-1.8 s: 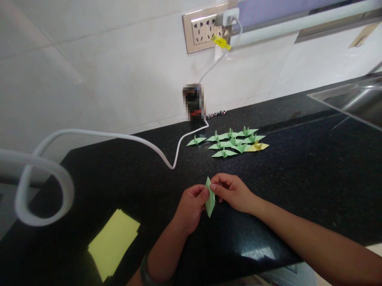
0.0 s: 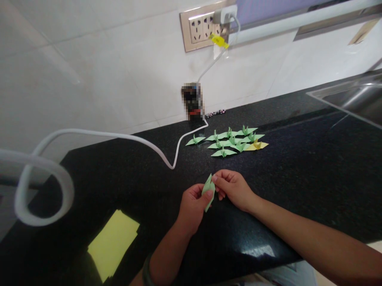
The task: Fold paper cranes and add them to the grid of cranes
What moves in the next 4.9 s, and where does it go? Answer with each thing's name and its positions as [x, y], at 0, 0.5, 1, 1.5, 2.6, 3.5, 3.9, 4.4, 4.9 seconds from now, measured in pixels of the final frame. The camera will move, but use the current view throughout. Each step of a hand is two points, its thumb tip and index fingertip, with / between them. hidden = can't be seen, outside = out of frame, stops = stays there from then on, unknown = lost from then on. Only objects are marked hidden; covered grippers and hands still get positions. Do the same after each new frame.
light green origami paper crane: [208, 192] [211, 197] [213, 197] [219, 178] [206, 189] [208, 192] [207, 191] [205, 187] [205, 184]
left hand: [214, 190]/[214, 192] [214, 193]/[215, 200] [217, 195]/[214, 201] [211, 189]/[209, 203] [207, 189]/[210, 187] [213, 194]/[212, 194] [206, 192]/[212, 190] [209, 192]/[205, 183] [207, 187]/[209, 191]
right hand: [213, 177]/[213, 184] [214, 177]/[220, 192] [212, 179]/[218, 189] [226, 164]/[225, 171] [209, 187]/[211, 182] [210, 195]/[205, 192] [215, 195]/[205, 193] [210, 187]/[208, 182] [209, 189]/[215, 196]

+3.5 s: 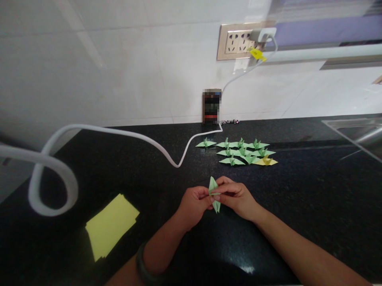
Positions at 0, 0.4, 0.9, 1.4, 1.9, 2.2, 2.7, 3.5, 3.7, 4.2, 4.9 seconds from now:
light green origami paper crane: [214, 195] [214, 193] [212, 189] [213, 187] [217, 194] [216, 193] [217, 198] [216, 201] [215, 196] [213, 191] [214, 193]
left hand: [219, 197]/[218, 198] [213, 195]/[218, 194] [215, 195]/[211, 186] [214, 190]/[215, 195] [218, 192]/[222, 201] [216, 193]/[216, 190] [212, 192]/[211, 189] [214, 193]/[216, 197] [218, 194]/[220, 195] [211, 188]/[215, 201] [212, 188]/[217, 201]
right hand: [217, 199]/[212, 194] [221, 199]/[212, 195] [217, 191]/[215, 186] [217, 192]/[221, 200] [220, 194]/[222, 194] [217, 191]/[218, 191] [220, 196]/[219, 194] [218, 195]/[219, 196] [220, 190]/[221, 194] [220, 193]/[217, 190] [221, 190]/[217, 190]

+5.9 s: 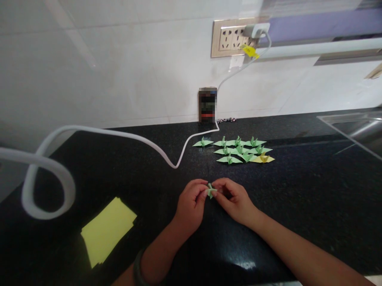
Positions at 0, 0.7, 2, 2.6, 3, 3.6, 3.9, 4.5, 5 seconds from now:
light green origami paper crane: [211, 191] [211, 193] [209, 201] [209, 196] [210, 195] [214, 197] [211, 194] stops
left hand: [206, 192]/[211, 193] [207, 191]/[204, 183] [206, 188]/[210, 196] [206, 185]/[211, 195] [209, 187]/[215, 193] [214, 193]/[217, 195] [210, 190]/[214, 190] [209, 189]/[213, 191] [206, 187]/[209, 196]
right hand: [215, 193]/[212, 188] [215, 191]/[213, 187] [217, 214]/[208, 194] [218, 202]/[206, 194] [216, 195]/[208, 194] [216, 189]/[213, 194] [216, 194]/[213, 192] [215, 190]/[215, 190] [216, 195]/[207, 190]

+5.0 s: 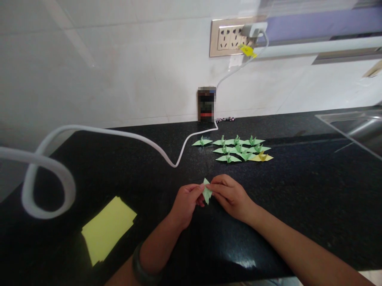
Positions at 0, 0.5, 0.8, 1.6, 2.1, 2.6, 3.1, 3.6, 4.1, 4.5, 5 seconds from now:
light green origami paper crane: [207, 192] [211, 185] [209, 187] [211, 190] [209, 190] [210, 191] [210, 188] [211, 192] [211, 196] [211, 196] [209, 199]
left hand: [204, 185]/[208, 195] [212, 193]/[211, 186] [210, 191]/[211, 191] [211, 194]/[213, 193] [212, 193]/[212, 192] [210, 190]/[212, 191] [209, 191]/[211, 188] [209, 193]/[209, 196] [210, 190]/[213, 198] [212, 189]/[214, 197] [213, 192]/[214, 198]
right hand: [215, 194]/[205, 188] [215, 188]/[213, 192] [213, 191]/[214, 185] [213, 191]/[214, 190] [214, 195]/[210, 194] [218, 197]/[211, 198] [212, 191]/[212, 194] [212, 195]/[220, 202] [217, 188]/[212, 186] [217, 189]/[215, 186] [216, 196]/[216, 195]

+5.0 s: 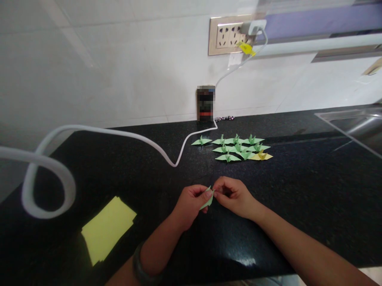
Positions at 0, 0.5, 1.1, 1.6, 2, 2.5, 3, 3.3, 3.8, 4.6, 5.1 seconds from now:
light green origami paper crane: [209, 198] [208, 197] [206, 196] [205, 196] [203, 197] [204, 195] [208, 192] [209, 190] [212, 194] stops
left hand: [212, 191]/[214, 197] [211, 190]/[213, 196] [211, 189]/[211, 193] [210, 189]/[210, 191] [209, 188]/[208, 193] [213, 195]/[206, 175] [216, 198]/[205, 187] [216, 198]/[208, 195] [210, 190]/[211, 201] stops
right hand: [216, 195]/[215, 194] [218, 196]/[215, 197] [216, 195]/[213, 195] [216, 195]/[213, 195] [218, 194]/[215, 194] [213, 187]/[208, 187] [214, 193]/[208, 189] [215, 193]/[213, 187] [214, 195]/[217, 198] [218, 189]/[217, 195] [218, 188]/[218, 195]

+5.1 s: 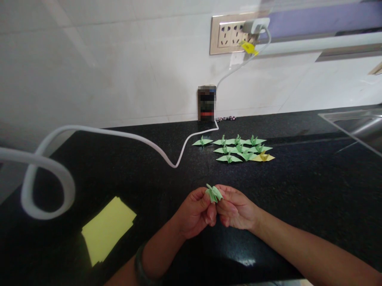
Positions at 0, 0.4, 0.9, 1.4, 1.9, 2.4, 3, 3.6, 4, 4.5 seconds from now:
light green origami paper crane: [214, 193] [214, 192] [214, 192] [215, 193] [215, 187] [212, 191] [213, 183] [220, 199] [224, 218] [209, 151]
left hand: [210, 193]/[213, 202] [209, 194]/[214, 203] [210, 193]/[213, 204] [210, 193]/[212, 205] [203, 188]/[206, 199] [196, 181]/[204, 196] [200, 182]/[200, 192] [211, 192]/[210, 201] [213, 194]/[214, 199] [175, 201]/[183, 200]
right hand: [219, 190]/[219, 197] [219, 188]/[218, 196] [221, 188]/[219, 194] [221, 189]/[220, 195] [223, 186]/[220, 191] [221, 185]/[221, 193] [226, 179]/[229, 188] [226, 197]/[219, 195] [229, 214]/[222, 214] [215, 148]/[216, 153]

